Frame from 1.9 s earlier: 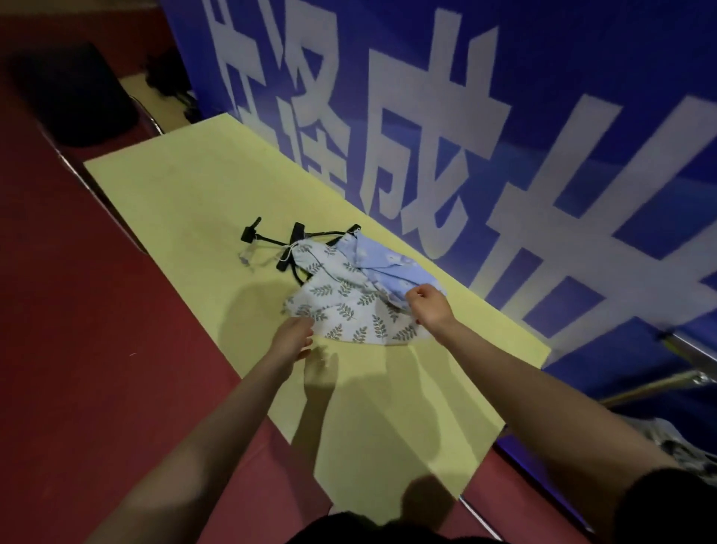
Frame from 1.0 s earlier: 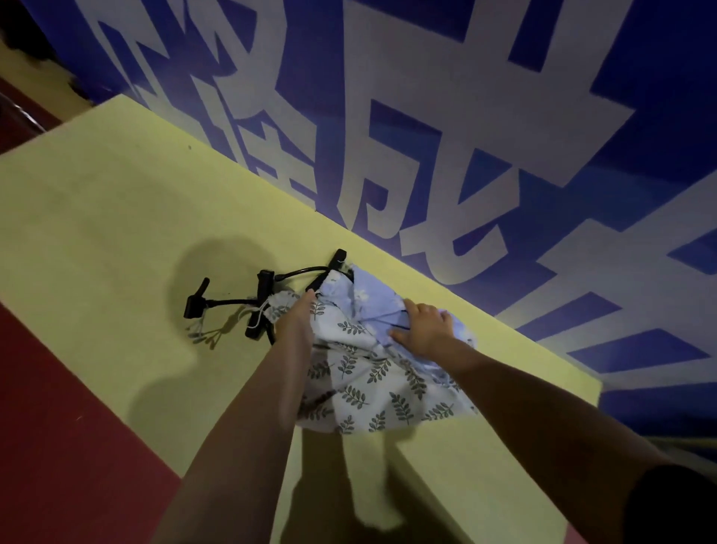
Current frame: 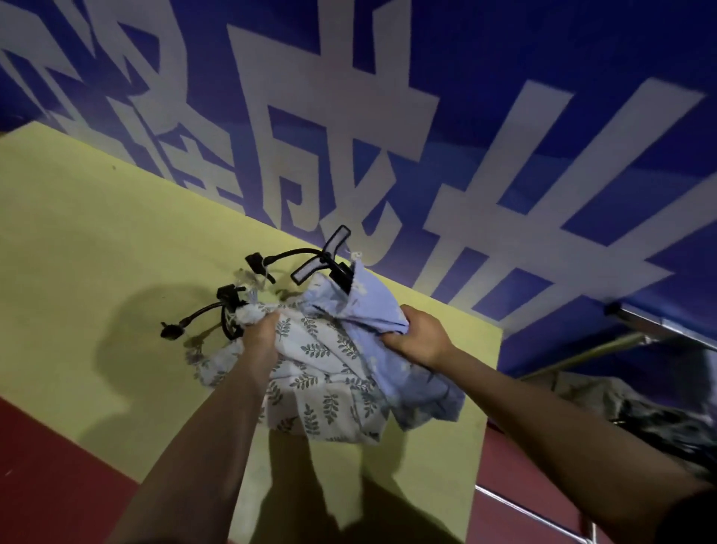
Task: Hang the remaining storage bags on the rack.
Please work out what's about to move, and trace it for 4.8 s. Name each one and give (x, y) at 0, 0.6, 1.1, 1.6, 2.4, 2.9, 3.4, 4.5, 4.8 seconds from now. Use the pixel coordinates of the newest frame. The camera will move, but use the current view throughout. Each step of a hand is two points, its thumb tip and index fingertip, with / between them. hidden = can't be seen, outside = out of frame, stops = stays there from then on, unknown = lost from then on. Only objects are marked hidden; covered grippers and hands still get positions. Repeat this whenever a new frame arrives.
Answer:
blue floral drawstring bag with black pump: (387, 348) (414, 358) (446, 343) (479, 367) (414, 363) (424, 333) (435, 395) outside outside
white leaf-print drawstring bag with black pump: (323, 370) (332, 380) (362, 356) (373, 361) (292, 366) (320, 368) (306, 345) stops
left hand: (281, 306)/(267, 324) (308, 318)/(298, 335) (333, 322)/(322, 331) (379, 315)/(335, 308) (310, 302)/(307, 293) (323, 309)/(293, 311) (400, 299)/(398, 297) (593, 413)/(598, 410) (704, 457)/(695, 435)
right hand: (384, 332)/(391, 327) (396, 340)/(404, 325) (441, 319)/(444, 300) (460, 352)/(468, 332) (401, 352)/(403, 343) (413, 321)/(410, 295) (453, 367)/(441, 389) (677, 480)/(708, 498) outside

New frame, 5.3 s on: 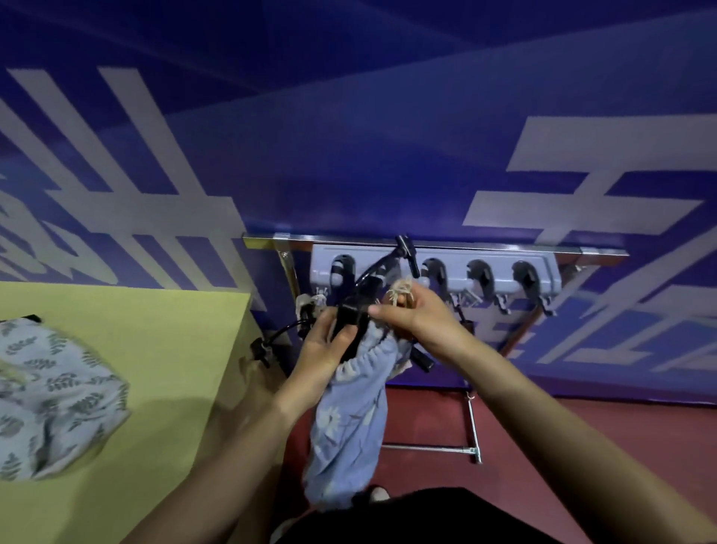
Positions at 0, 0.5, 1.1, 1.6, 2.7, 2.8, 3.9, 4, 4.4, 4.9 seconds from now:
blue floral drawstring bag with black pump: (353, 409) (376, 400) (415, 420) (431, 405) (558, 386) (552, 383) (481, 349) (487, 348) (469, 353) (475, 348)
left hand: (362, 320)/(357, 309) (359, 311)/(370, 309) (432, 336)/(438, 318) (422, 328)/(426, 321) (468, 337)/(447, 297) (469, 343)/(456, 303) (445, 311)/(448, 305) (450, 304)/(451, 304) (446, 301)/(449, 308) (448, 305)/(447, 301)
right hand: (372, 310)/(388, 304) (392, 329)/(410, 332) (449, 328)/(456, 338) (482, 340)/(495, 339) (546, 330)/(544, 341) (553, 325)/(552, 336) (455, 295)/(457, 303) (460, 289)/(462, 298) (469, 306)/(464, 305) (461, 297)/(457, 287)

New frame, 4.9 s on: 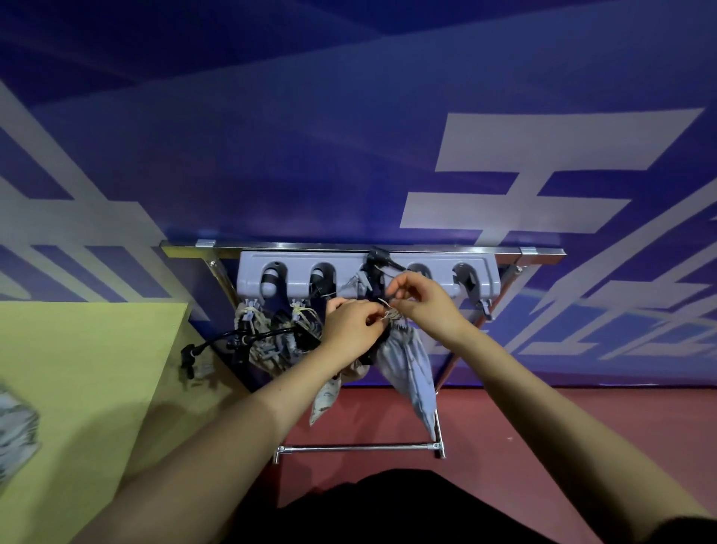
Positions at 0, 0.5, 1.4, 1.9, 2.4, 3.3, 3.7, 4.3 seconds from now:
white leaf-print drawstring bag with black pump: (16, 426) (16, 426) (16, 426) (16, 426) outside outside outside outside
white leaf-print drawstring bag with black pump: hidden hidden outside outside outside (36, 459) outside outside
left hand: (385, 312)/(385, 308) (388, 302)/(387, 303) (220, 243)/(236, 245) outside outside outside outside outside
right hand: (396, 305)/(389, 295) (399, 304)/(397, 295) (281, 257)/(270, 264) (8, 357)/outside outside outside outside outside

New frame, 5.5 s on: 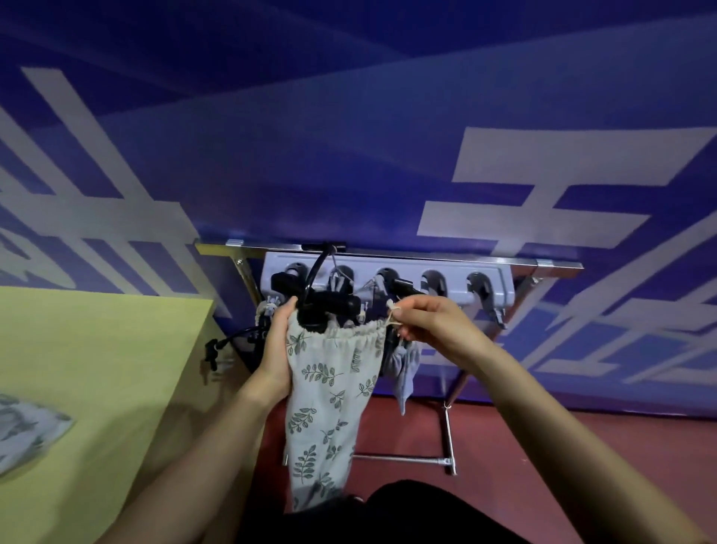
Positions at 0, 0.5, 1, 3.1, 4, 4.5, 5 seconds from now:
white leaf-print drawstring bag with black pump: (328, 398) (345, 399) (350, 399) (407, 376) (394, 400) (389, 420) (346, 408)
left hand: (302, 297)/(334, 316) (309, 294)/(344, 306) (324, 308)/(359, 320) (389, 286)/(392, 292) (375, 285)/(401, 291) (395, 292)/(421, 308) (393, 317)/(384, 325)
right hand: (390, 315)/(390, 316) (399, 323)/(398, 324) (414, 298)/(439, 305) (412, 275)/(379, 282) (400, 295)/(397, 287) (408, 314)/(419, 327) (421, 311)/(438, 317)

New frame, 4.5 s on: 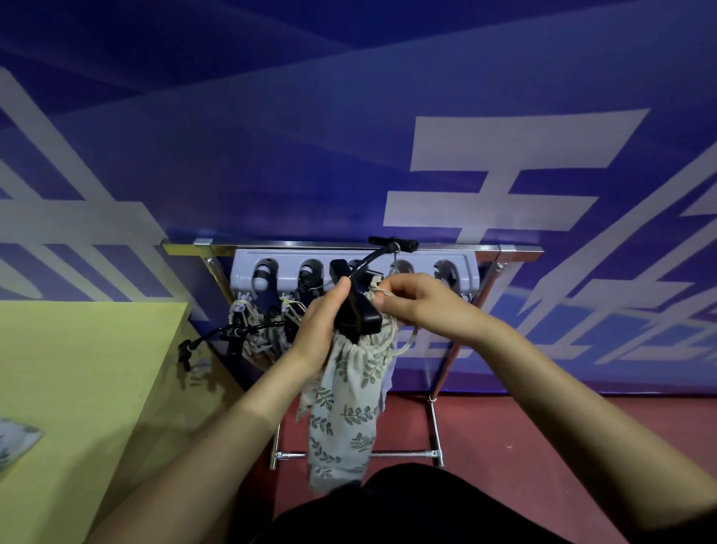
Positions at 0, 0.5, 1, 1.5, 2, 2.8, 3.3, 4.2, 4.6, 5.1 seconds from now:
white leaf-print drawstring bag with black pump: (350, 398) (307, 386) (328, 401) (409, 367) (399, 394) (404, 364) (416, 384) (418, 358) (424, 340) (424, 340)
left hand: (355, 276)/(382, 291) (352, 301)/(349, 312) (337, 307)/(349, 316) (382, 311)/(386, 290) (403, 297)/(403, 317) (407, 291)/(420, 287) (418, 337)/(417, 339) (414, 319)/(413, 332) (346, 327)/(359, 330) (32, 425)/(55, 415)
right hand: (369, 298)/(381, 310) (380, 294)/(394, 298) (377, 294)/(383, 294) (395, 300)/(403, 307) (430, 273)/(432, 284) (415, 275)/(422, 282) (425, 333)/(431, 342) (431, 305)/(435, 319) (366, 325)/(368, 343) (122, 368)/(115, 386)

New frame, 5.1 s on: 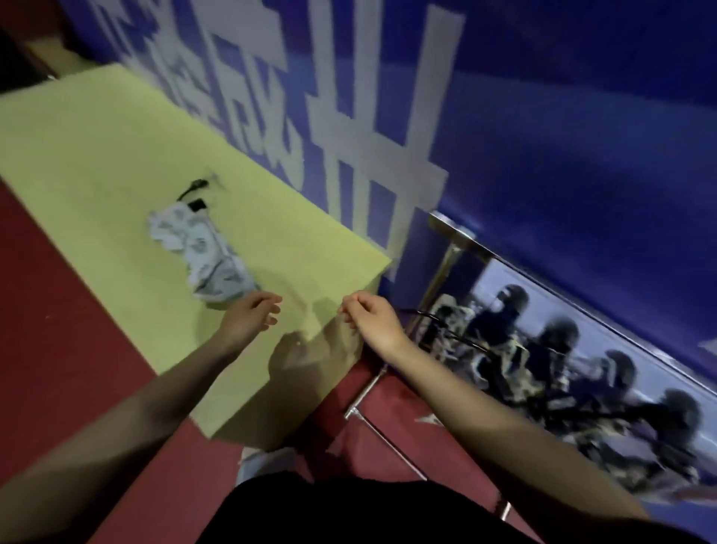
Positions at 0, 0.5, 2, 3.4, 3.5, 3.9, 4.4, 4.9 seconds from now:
white leaf-print drawstring bag with black pump: (202, 252) (202, 252) (235, 254) (286, 345) (320, 361) (439, 445) (480, 469) (607, 496)
left hand: (271, 299)/(283, 301) (118, 281)/(129, 284) (154, 149)/(186, 162) (273, 248)/(301, 270) (327, 272)/(351, 297) (538, 412)/(546, 454) (597, 444)/(608, 481) (674, 451)/(678, 415)
right hand: (345, 300)/(338, 315) (198, 255)/(203, 267) (179, 209)/(186, 203) (350, 274)/(352, 277) (405, 285)/(403, 290) (597, 404)/(587, 410) outside/(716, 479) outside

